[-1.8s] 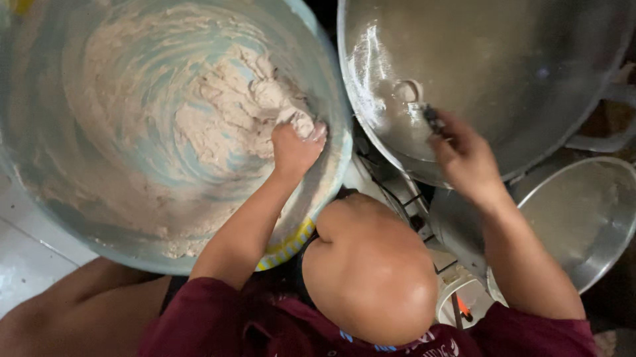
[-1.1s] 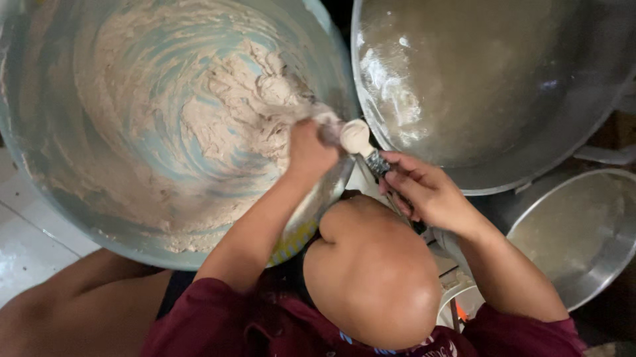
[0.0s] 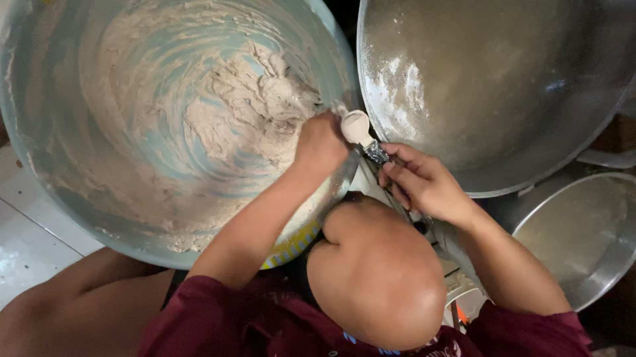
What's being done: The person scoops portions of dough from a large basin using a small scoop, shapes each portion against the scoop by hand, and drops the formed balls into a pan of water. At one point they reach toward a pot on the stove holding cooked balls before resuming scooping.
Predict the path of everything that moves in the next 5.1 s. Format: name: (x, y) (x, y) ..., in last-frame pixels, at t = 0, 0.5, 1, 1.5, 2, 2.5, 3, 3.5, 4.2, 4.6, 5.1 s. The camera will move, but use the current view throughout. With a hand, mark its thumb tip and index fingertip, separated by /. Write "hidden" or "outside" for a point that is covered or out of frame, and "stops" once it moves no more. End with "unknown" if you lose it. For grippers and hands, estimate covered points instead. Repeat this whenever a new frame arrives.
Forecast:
small scoop with black handle: (367, 141) (446, 78) (380, 136) (399, 111) (386, 130) (398, 121) (462, 70) (363, 147) (440, 109) (370, 146) (481, 113)
left hand: (345, 132)/(340, 122) (330, 126)/(313, 117) (356, 129)/(345, 129) (326, 120)/(309, 123) (353, 123)/(344, 123) (309, 134)/(283, 138) (339, 123)/(335, 125) (351, 135)/(347, 132) (344, 123)/(336, 132) (364, 138)/(360, 132) (307, 75)/(276, 65)
right hand: (388, 166)/(375, 151) (444, 109)/(455, 91) (403, 167)/(399, 144) (414, 138)/(407, 116) (409, 162)/(404, 133) (418, 145)/(405, 129) (460, 101)/(467, 80) (383, 175)/(378, 150) (445, 146)/(440, 124) (388, 173)/(377, 145) (483, 140)/(492, 121)

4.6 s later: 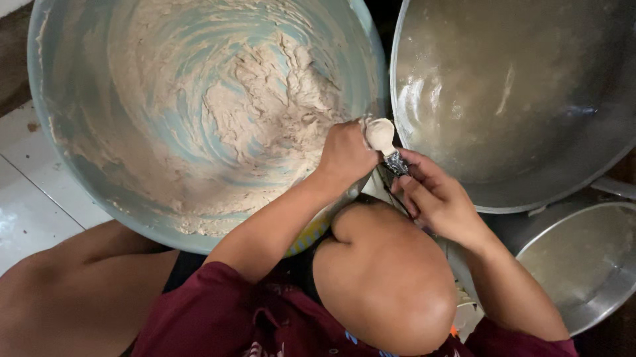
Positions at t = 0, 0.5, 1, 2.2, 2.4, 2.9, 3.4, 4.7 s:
small scoop with black handle: (389, 151) (501, 131) (398, 152) (390, 159) (384, 160) (478, 123) (403, 149) (387, 153)
left hand: (382, 142)/(378, 136) (330, 73)/(300, 59) (371, 142)/(358, 140) (374, 151)/(369, 144) (353, 143)/(349, 135) (341, 122)/(326, 111) (377, 140)/(364, 137) (359, 141)/(359, 130)
right hand: (404, 180)/(395, 151) (499, 157)/(511, 140) (417, 185)/(411, 160) (402, 188)/(403, 159) (405, 186)/(393, 166) (473, 152)/(491, 133) (421, 180)/(420, 156) (408, 178)/(398, 159)

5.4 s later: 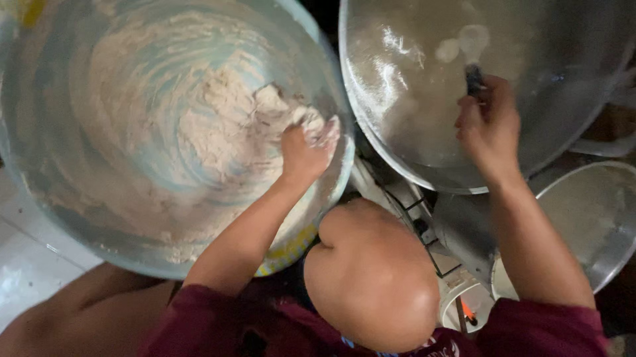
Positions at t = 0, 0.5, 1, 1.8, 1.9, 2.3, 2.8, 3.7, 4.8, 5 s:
small scoop with black handle: (473, 65) (356, 150) (437, 99) (413, 93) (424, 83) (368, 135) (391, 101) (357, 140) (352, 137) (361, 123)
mass of pale dough: (240, 123) (238, 125) (240, 122) (237, 121) (239, 118) (237, 119) (250, 128) (240, 125) (240, 125) (249, 133)
left hand: (336, 122)/(327, 127) (347, 143)/(336, 132) (328, 127)/(319, 135) (317, 128)/(305, 130) (320, 130)/(313, 132) (347, 130)/(335, 128) (271, 85)/(250, 93) (345, 133)/(337, 125) (334, 131)/(329, 124) (273, 124)/(262, 125)
right hand: (465, 101)/(474, 81) (380, 175)/(369, 155) (445, 129)/(447, 109) (422, 124)/(421, 97) (432, 113)/(433, 87) (390, 164)/(386, 134) (405, 126)/(396, 108) (379, 166)/(374, 137) (378, 161)/(366, 137) (388, 146)/(374, 127)

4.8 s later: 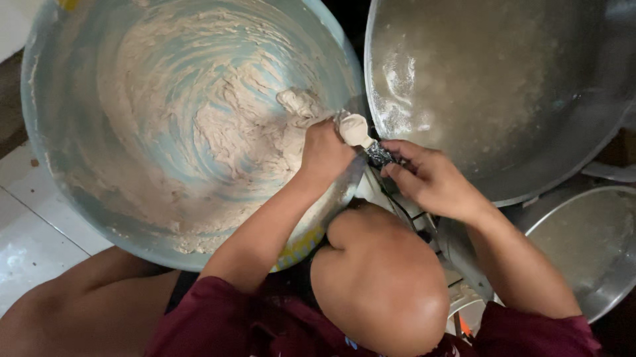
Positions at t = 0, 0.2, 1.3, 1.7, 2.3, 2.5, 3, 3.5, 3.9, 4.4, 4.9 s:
small scoop with black handle: (368, 143) (376, 130) hidden hidden hidden hidden hidden outside outside outside outside
mass of pale dough: (258, 123) (266, 132) (276, 130) (280, 141) (284, 148) (280, 148) (275, 165) hidden hidden hidden hidden
left hand: (349, 137)/(344, 129) (289, 125)/(278, 126) (300, 140)/(296, 125) (296, 144)/(293, 131) (287, 152)/(294, 134) (282, 156)/(291, 138) (265, 148)/(276, 133) (286, 136)/(286, 138) (256, 151)/(260, 150) (260, 141)/(264, 140) (269, 146)/(275, 142)
right hand: (391, 168)/(381, 144) (403, 155)/(389, 135) (532, 208)/(564, 189) unknown

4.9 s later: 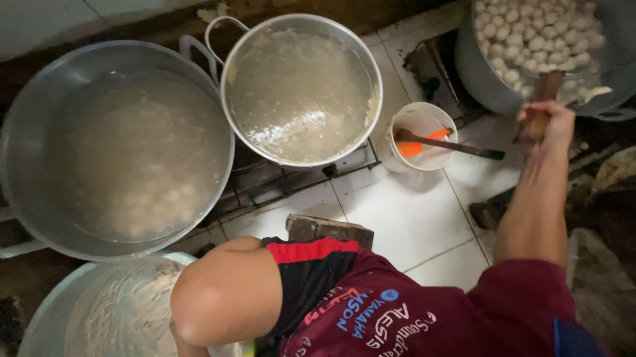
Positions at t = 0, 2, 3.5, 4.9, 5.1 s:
small scoop with black handle: (592, 93) hidden (153, 197) (125, 157) (162, 230)
mass of pale dough: hidden (177, 299) (162, 301) (148, 305) (134, 312)
left hand: (192, 301)/(199, 292) (137, 338)/(116, 337) (184, 256)/(189, 265) (178, 251)/(182, 258) (163, 251)/(165, 262)
right hand: (537, 93)/(534, 97) (311, 78)/(313, 51) (174, 195)/(157, 190) (148, 160)/(138, 154) (178, 218)/(170, 216)

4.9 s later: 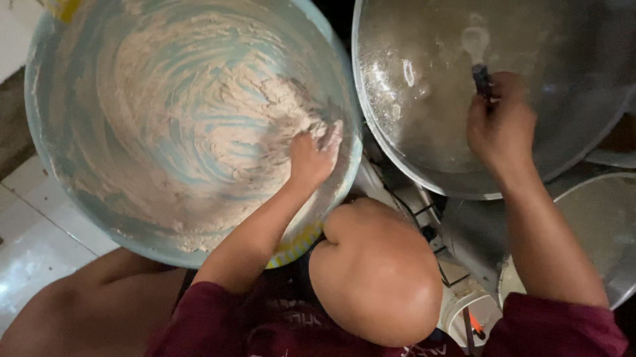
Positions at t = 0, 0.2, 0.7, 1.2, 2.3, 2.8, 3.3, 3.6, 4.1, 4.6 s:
small scoop with black handle: (479, 63) (387, 142) (400, 143) (381, 148) (460, 54) (361, 144) (422, 93) (370, 133) (399, 98) (381, 126)
left hand: (339, 135)/(330, 139) (354, 140)/(338, 143) (333, 131)/(324, 131) (354, 144)/(342, 144) (340, 118)/(332, 128) (353, 140)/(343, 130) (335, 124)/(325, 129) (356, 135)/(344, 130) (321, 127)/(303, 141) (351, 130)/(340, 136)
right hand: (477, 99)/(485, 82) (414, 170)/(409, 151) (419, 169)/(413, 146) (404, 176)/(401, 147) (465, 91)/(469, 76) (389, 165)/(380, 145) (434, 116)/(435, 92) (395, 160)/(389, 132) (419, 123)/(411, 105) (412, 150)/(403, 123)

